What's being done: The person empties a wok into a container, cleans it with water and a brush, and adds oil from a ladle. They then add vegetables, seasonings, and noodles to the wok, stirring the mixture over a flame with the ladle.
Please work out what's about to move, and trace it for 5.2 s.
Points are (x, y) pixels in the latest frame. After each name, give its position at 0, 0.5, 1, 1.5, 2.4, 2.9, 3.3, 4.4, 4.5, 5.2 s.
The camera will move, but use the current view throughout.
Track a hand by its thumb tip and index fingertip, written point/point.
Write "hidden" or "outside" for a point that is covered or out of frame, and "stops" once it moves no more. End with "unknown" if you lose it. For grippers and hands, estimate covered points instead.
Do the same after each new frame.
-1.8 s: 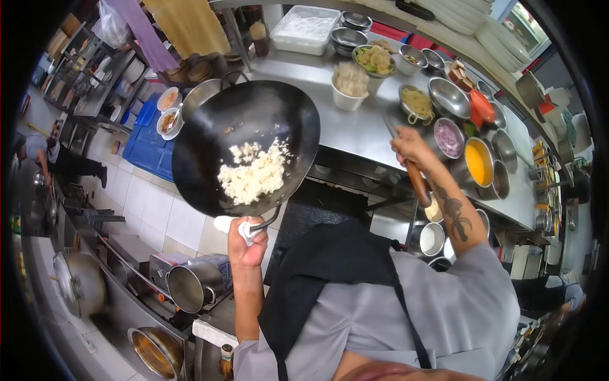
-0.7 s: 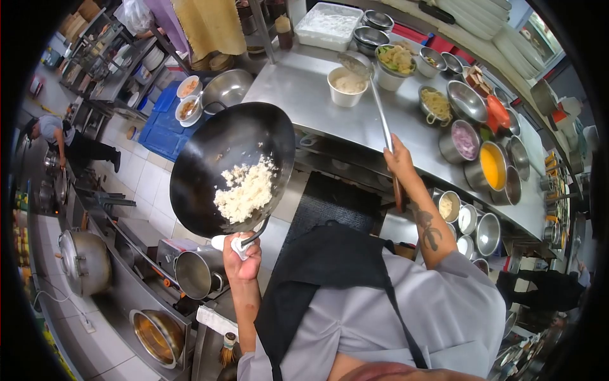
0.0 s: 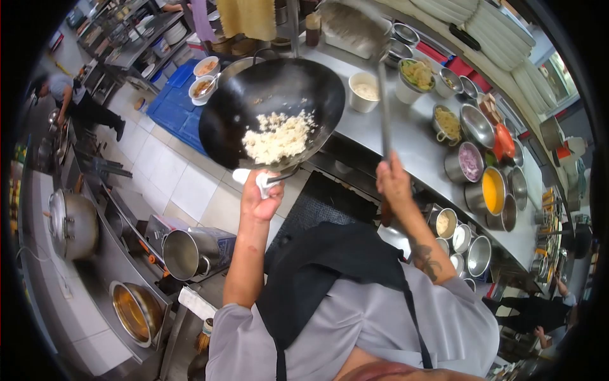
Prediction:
black wok: (272, 114) (256, 117) (227, 119) (204, 157) (255, 146) (277, 132) (270, 136) (264, 128) (262, 125) (216, 170)
steel ladle with wooden handle: (385, 110) (321, 134) (291, 130) (266, 133) (316, 156) (411, 112) (410, 117) (398, 108) (369, 133) (291, 129)
white cloth: (258, 180) (257, 180) (237, 172) (213, 199) (256, 214) (260, 210) (253, 212) (253, 197) (254, 195) (222, 249)
left hand: (262, 168)/(265, 171) (260, 169)/(260, 173) (238, 161)/(239, 164) (212, 184)/(212, 182) (254, 203)/(254, 208) (261, 198)/(262, 201) (256, 202)/(257, 205) (255, 186)/(259, 189) (257, 182)/(259, 185) (223, 241)/(224, 242)
right hand: (380, 167)/(383, 153) (344, 178)/(344, 163) (319, 168)/(319, 157) (298, 168)/(295, 156) (342, 171)/(331, 175) (411, 134)/(409, 130) (409, 131)/(409, 130) (392, 151)/(392, 145) (371, 179)/(372, 165) (330, 160)/(325, 142)

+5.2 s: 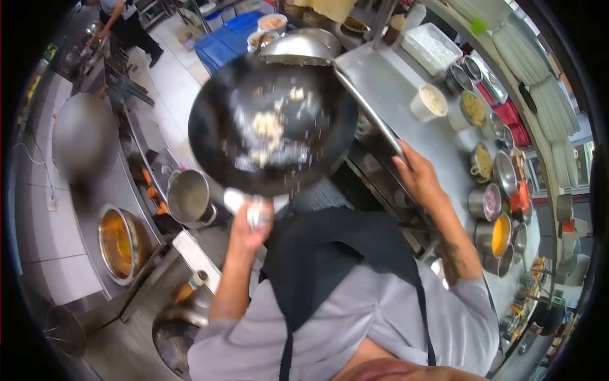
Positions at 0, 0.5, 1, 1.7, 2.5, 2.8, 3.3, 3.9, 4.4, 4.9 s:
black wok: (273, 124) (241, 108) (275, 131) (277, 128) (269, 131) (273, 128) (238, 150) (235, 172) (220, 175) (203, 168)
steel ladle with wooden handle: (372, 114) (320, 116) (320, 153) (460, 143) (470, 137) (475, 138) (431, 109) (316, 59) (273, 82) (231, 101)
white cloth: (251, 209) (242, 154) (259, 188) (266, 197) (290, 196) (299, 194) (292, 237) (319, 172) (283, 167) (253, 166)
left hand: (254, 200)/(256, 201) (240, 145)/(242, 144) (259, 178)/(258, 181) (271, 184)/(273, 187) (290, 181)/(294, 186) (298, 179)/(302, 184) (284, 225)/(291, 222) (309, 171)/(311, 170) (276, 162)/(278, 162) (245, 161)/(246, 159)
right hand: (398, 158)/(399, 140) (330, 138)/(329, 131) (335, 158)/(325, 163) (459, 155)/(456, 151) (469, 163)/(475, 152) (474, 165)/(478, 155) (446, 135)/(432, 127) (344, 61)/(332, 66) (314, 84)/(302, 83) (259, 90)/(253, 93)

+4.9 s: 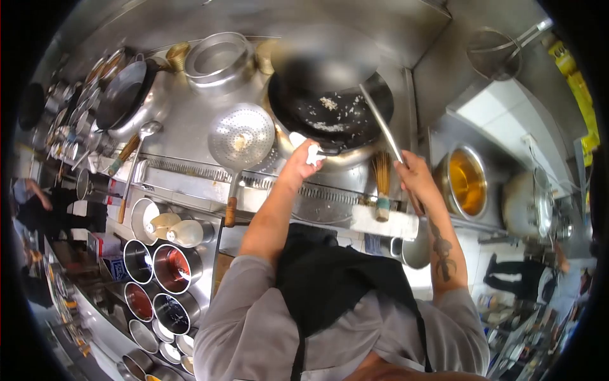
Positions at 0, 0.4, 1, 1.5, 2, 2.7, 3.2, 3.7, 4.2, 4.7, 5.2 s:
steel ladle with wooden handle: (383, 126) (291, 52) (272, 49) (301, 41) (233, 51) (265, 47) (377, 90) (349, 46) (227, 56) (230, 48) (351, 63)
white cloth: (309, 150) (282, 172) (267, 192) (265, 192) (268, 194) (262, 199) stops
perforated steel skimmer: (241, 138) (241, 138) (241, 138) (241, 138) (241, 138) (241, 138) (241, 138) (241, 138) (244, 138) (229, 125) (297, 75)
left hand: (316, 141)/(318, 144) (295, 171)/(292, 171) (266, 203)/(251, 196) (262, 202)/(244, 185) (258, 201)/(247, 183) (326, 159)/(324, 148) (346, 154)/(342, 156) (297, 159)/(290, 145) (233, 210)/(228, 200) (228, 192)/(228, 185) (294, 115)/(293, 117)
right hand: (395, 164)/(395, 158) (301, 62)/(302, 66) (281, 42)/(283, 43) (317, 58)/(317, 58) (238, 66)/(240, 70) (286, 45)/(271, 51) (387, 116)/(385, 114) (360, 78)/(357, 74) (231, 70)/(233, 73) (245, 42)/(236, 49) (375, 75)/(360, 76)

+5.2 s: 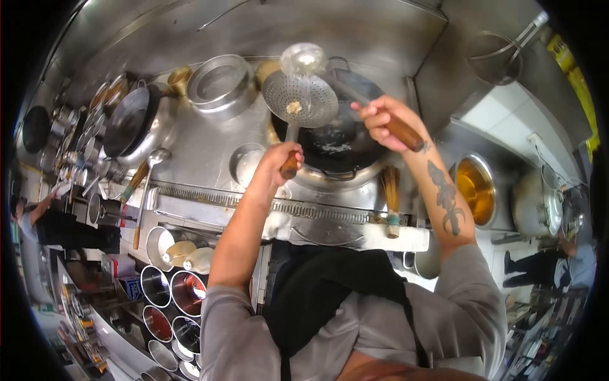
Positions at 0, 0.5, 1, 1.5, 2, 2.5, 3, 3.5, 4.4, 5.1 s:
steel ladle with wooden handle: (350, 92) (391, 116) (298, 35) (210, 36) (302, 25) (306, 41) (291, 64) (224, 91) (351, 113) (331, 168)
perforated steel skimmer: (299, 99) (312, 96) (234, 132) (249, 162) stops
steel swivel faucet: (221, 16) (221, 16) (221, 16) (228, 12) (249, 3) (241, 20) stops
left hand: (298, 146)/(297, 148) (312, 149)/(308, 148) (239, 204)/(237, 200) (249, 221)/(249, 218) (283, 200)/(277, 179) (340, 188)/(341, 173) (244, 236)/(242, 229) (225, 268)/(225, 267) (304, 175)/(308, 179) (313, 184)/(324, 188)
right hand: (375, 103)/(360, 105) (403, 156)/(397, 145) (345, 77)/(335, 52) (235, 38)/(233, 34) (364, 52)/(348, 30) (347, 80)/(341, 59) (313, 89)/(313, 87) (229, 100)/(230, 102) (368, 124)/(358, 126) (382, 200)/(382, 191)

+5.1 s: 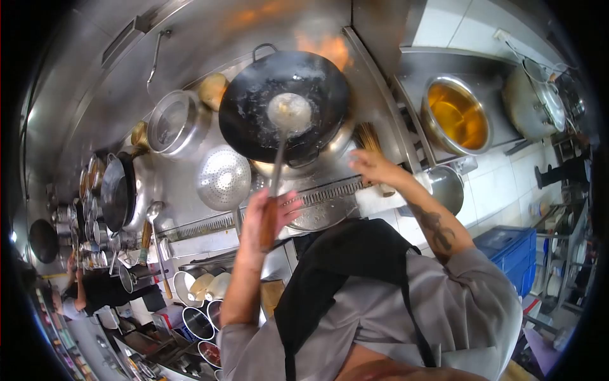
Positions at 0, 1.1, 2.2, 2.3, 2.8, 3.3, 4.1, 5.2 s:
steel ladle with wooden handle: (279, 164) (230, 166) (224, 175) (227, 175) (233, 169) (233, 170) (225, 163) (236, 166)
bamboo wok brush: (373, 155) (288, 112) (278, 121) (289, 99) (285, 124) (289, 106) (293, 84) (292, 89)
left hand: (266, 188)/(282, 185) (209, 201)/(205, 189) (209, 196)/(210, 191) (211, 201)/(209, 200) (213, 196)/(211, 189) (213, 200)/(208, 193) (197, 194)/(192, 195) (222, 208)/(218, 224)
right hand: (352, 168)/(352, 158) (305, 111)/(307, 106) (294, 125)/(296, 117) (302, 104)/(304, 99) (305, 118)/(307, 114) (308, 110)/(311, 103) (310, 88)/(314, 82) (321, 104)/(322, 96)

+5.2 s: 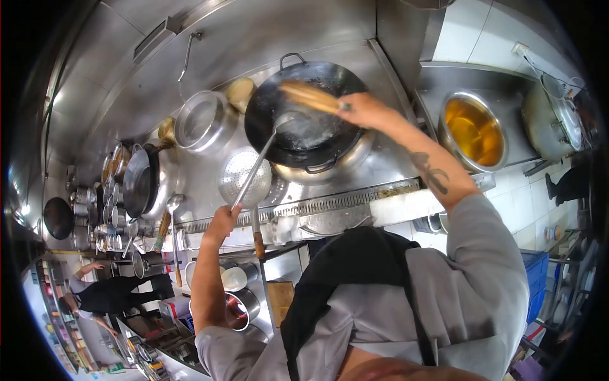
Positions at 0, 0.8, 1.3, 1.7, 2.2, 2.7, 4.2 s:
steel ladle with wooden handle: (257, 167) (259, 174) (270, 169) (243, 158) (242, 150) (239, 153) (392, 157)
bamboo wok brush: (315, 98) (328, 103) (306, 97) (306, 45) (319, 71) (352, 106) (412, 80)
left hand: (241, 204)/(235, 219) (243, 214)/(240, 228) (251, 210)/(245, 210) (226, 209)/(221, 212) (248, 203)/(245, 212) (247, 204)/(245, 211) (394, 193)/(390, 191)
right hand: (340, 114)/(341, 107) (338, 110)/(345, 108) (326, 108)/(331, 101) (334, 65)/(337, 59) (341, 82)/(342, 74) (359, 114)/(362, 107) (420, 101)/(421, 90)

